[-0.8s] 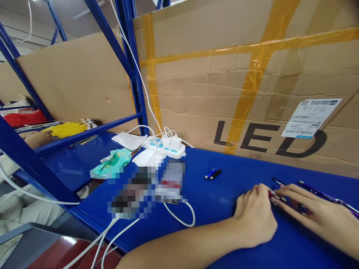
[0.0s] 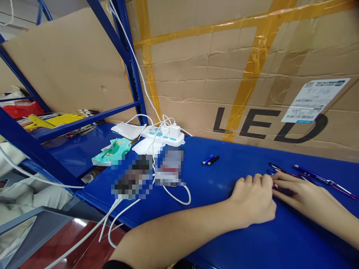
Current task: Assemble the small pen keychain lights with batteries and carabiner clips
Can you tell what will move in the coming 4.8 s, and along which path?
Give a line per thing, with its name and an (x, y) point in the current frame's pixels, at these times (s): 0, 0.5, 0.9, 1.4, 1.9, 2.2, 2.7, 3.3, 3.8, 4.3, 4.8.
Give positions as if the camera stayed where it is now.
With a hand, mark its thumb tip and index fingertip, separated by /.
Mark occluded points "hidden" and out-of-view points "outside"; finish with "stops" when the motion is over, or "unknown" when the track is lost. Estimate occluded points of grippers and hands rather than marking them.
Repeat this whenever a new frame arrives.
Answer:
red pen keychain light: (273, 187) (272, 186) (271, 185) (267, 181) (264, 179) (266, 181) (269, 185) (268, 184) (268, 182) (266, 179) (263, 173)
left hand: (269, 196)/(265, 185) (267, 197)/(264, 185) (268, 196)/(264, 185) (269, 195)/(263, 183) (268, 194)/(261, 181) (269, 192)/(266, 183) (270, 188)/(271, 190) (267, 188)/(268, 188) (265, 187)/(267, 187) (259, 186)/(268, 184) (252, 179)/(262, 172)
right hand: (269, 186)/(266, 190) (266, 185)/(267, 189) (270, 184)/(265, 183) (280, 192)/(270, 183) (283, 191)/(268, 181) (288, 185)/(278, 179) (293, 186)/(281, 183) (286, 184)/(273, 180) (279, 184)/(268, 181) (282, 179)/(280, 180) (285, 177)/(283, 178)

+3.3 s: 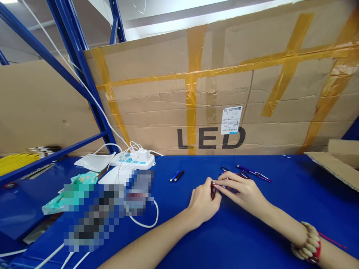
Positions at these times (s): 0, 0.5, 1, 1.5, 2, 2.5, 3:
red pen keychain light: (213, 188) (213, 186) (212, 184) (210, 179) (210, 187) (213, 185) (215, 187)
left hand: (215, 191)/(216, 191) (214, 191)/(215, 190) (211, 191)/(216, 188) (206, 186)/(211, 178) (206, 192)/(217, 190) (200, 192)/(208, 180) (198, 188)/(200, 187)
right hand: (220, 185)/(214, 184) (216, 187)/(212, 186) (217, 182)/(219, 183) (219, 180)/(220, 181) (217, 184)/(218, 185) stops

